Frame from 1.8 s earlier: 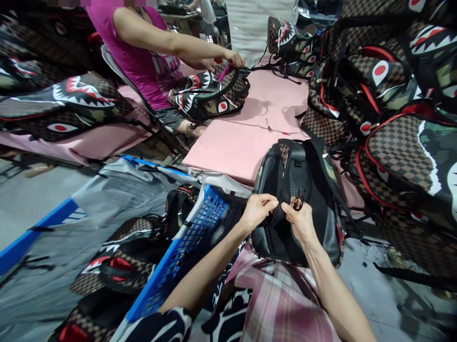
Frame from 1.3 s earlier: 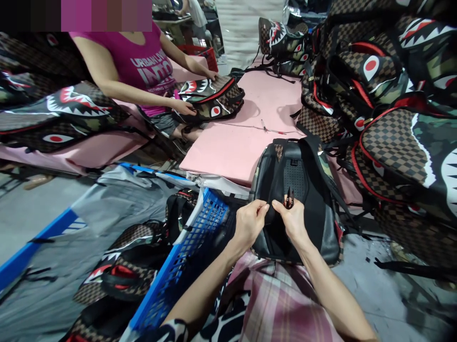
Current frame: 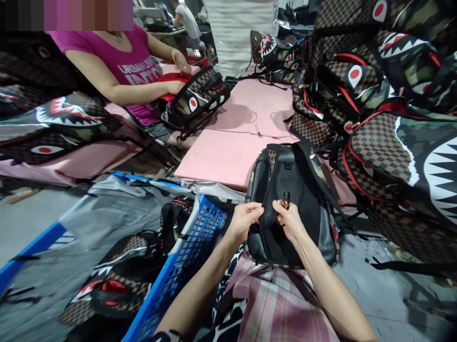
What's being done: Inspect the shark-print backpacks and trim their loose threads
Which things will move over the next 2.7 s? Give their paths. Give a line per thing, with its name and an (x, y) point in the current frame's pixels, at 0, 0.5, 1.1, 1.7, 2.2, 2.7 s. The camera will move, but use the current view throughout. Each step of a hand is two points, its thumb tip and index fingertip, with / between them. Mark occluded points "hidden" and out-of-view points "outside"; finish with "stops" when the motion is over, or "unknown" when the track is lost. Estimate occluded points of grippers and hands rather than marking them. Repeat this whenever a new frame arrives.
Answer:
small black thread snips: (286, 200) (287, 200) (290, 201) (301, 201) (294, 206) (295, 213)
left hand: (266, 210)/(264, 211) (268, 199)/(264, 206) (272, 189)/(269, 195) (275, 221)/(270, 220) (267, 218)/(262, 215) (271, 220)/(265, 217)
right hand: (272, 202)/(279, 211) (273, 202)/(281, 210) (274, 202)/(281, 211) (281, 201)/(281, 200) (278, 204)/(277, 208) (276, 214)/(277, 221)

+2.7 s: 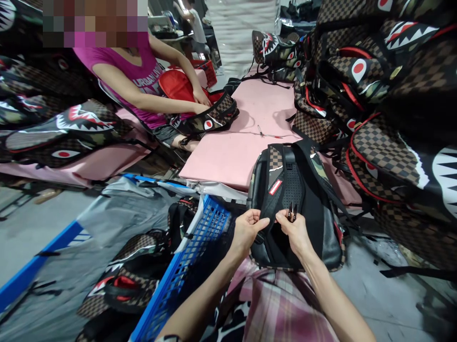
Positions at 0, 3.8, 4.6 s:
shark-print backpack with black padded back: (295, 205) (245, 209) (247, 208)
small black thread snips: (291, 213) (305, 167) (305, 167)
small flat white chalk piece: hidden (214, 244) (228, 243)
right hand: (276, 213)/(278, 220) (220, 236)/(214, 244) (235, 243)/(234, 246)

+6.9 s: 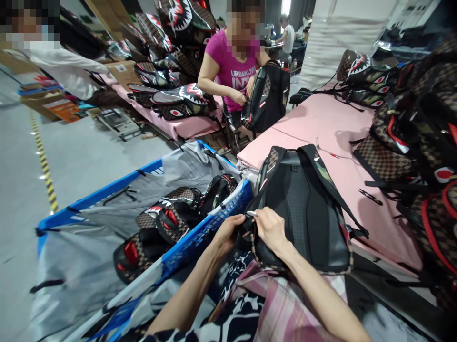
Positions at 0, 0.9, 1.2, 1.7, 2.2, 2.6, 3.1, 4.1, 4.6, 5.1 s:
small black thread snips: (371, 197) (371, 197) (371, 197) (371, 197) (371, 197) (371, 197) (371, 197) (371, 197) (371, 197) (381, 231)
small flat white chalk piece: (251, 214) (263, 213) (262, 210) (265, 200) (283, 188) (362, 237) (356, 244) hidden hidden hidden
left hand: (249, 218)/(249, 219) (250, 218)/(251, 220) (249, 217)/(250, 219) (248, 217)/(250, 219) (248, 215)/(253, 219) (253, 212)/(253, 215) (255, 210)/(255, 209) (248, 211)/(247, 210) (311, 269)/(313, 250) (313, 271)/(311, 244)
right hand: (261, 213)/(256, 215) (264, 215)/(262, 216) (268, 210)/(262, 212) (270, 204)/(264, 204) (292, 192)/(285, 191) (357, 238)/(362, 237) (354, 245)/(354, 247) (351, 245)/(347, 240) (370, 202)/(373, 195) unknown

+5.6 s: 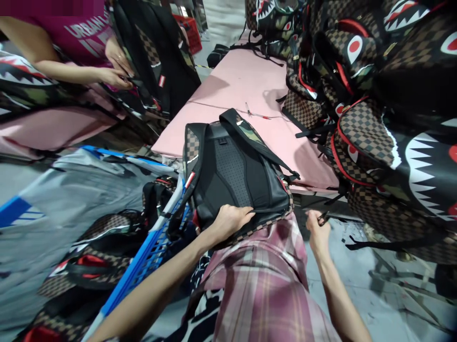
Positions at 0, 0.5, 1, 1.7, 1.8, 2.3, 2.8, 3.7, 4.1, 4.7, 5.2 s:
shark-print backpack with black padded back: (236, 176) (234, 178) (235, 181) (239, 177) (240, 179) (246, 188) (255, 190) (261, 181) stops
small black thread snips: (323, 219) (281, 221) (224, 254) (300, 211) (310, 202) (301, 198) (295, 175) (286, 137) (279, 137) (279, 133) (269, 135)
left hand: (252, 214)/(252, 211) (253, 212)/(248, 218) (251, 216)/(250, 214) (223, 246)/(224, 229) (216, 230)/(216, 215) (230, 216)/(230, 212) (233, 205)/(230, 209) (263, 131)/(262, 138) (262, 136)/(263, 138) (258, 132)/(259, 137) (259, 133)/(258, 137)
right hand: (310, 213)/(307, 215) (282, 222)/(276, 210) (226, 244)/(226, 244) (296, 210)/(293, 210) (298, 200)/(298, 195) (292, 196)/(295, 192) (288, 198)/(284, 193) (282, 140)/(279, 142) (273, 141)/(275, 144) (274, 138)/(275, 134) (266, 140)/(265, 138)

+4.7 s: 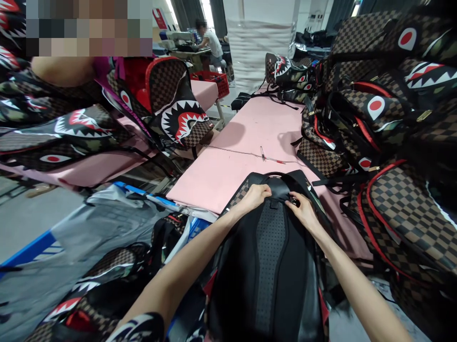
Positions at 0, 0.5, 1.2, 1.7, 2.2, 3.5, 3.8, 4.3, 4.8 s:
shark-print backpack with black padded back: (268, 258) (268, 260) (267, 261) (267, 269) (270, 274) (270, 260) (271, 260) (268, 263) (268, 266)
small black thread snips: (293, 199) (282, 201) (288, 226) (292, 247) hidden hidden hidden hidden hidden
left hand: (269, 193)/(271, 198) (270, 196)/(269, 198) (280, 196)/(277, 188) (274, 199)/(276, 201) (267, 234)/(272, 234) (259, 241)/(259, 241) (259, 241)/(259, 242) (256, 235)/(258, 231) (258, 227)/(260, 230)
right hand: (287, 201)/(289, 195) (278, 202)/(277, 199) (285, 204)/(290, 207) (299, 244)/(291, 247) (299, 266)/(287, 250) (272, 236)/(271, 231) (271, 236)/(270, 230) (270, 210)/(270, 209) (275, 231)/(276, 230)

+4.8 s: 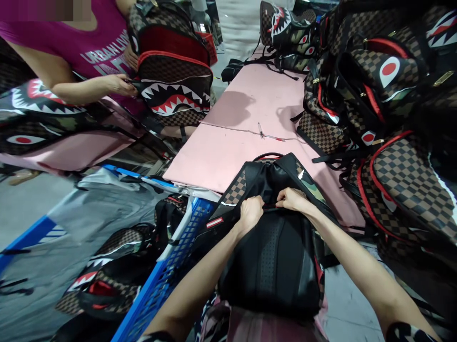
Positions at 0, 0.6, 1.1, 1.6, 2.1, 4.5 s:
left hand: (260, 203)/(262, 206) (260, 202)/(262, 205) (267, 205)/(270, 207) (280, 189)/(281, 193) (272, 191)/(274, 195) outside
right hand: (277, 205)/(278, 204) (273, 206)/(274, 205) (294, 208)/(289, 209) (296, 206)/(292, 207) (285, 189)/(284, 187) unknown

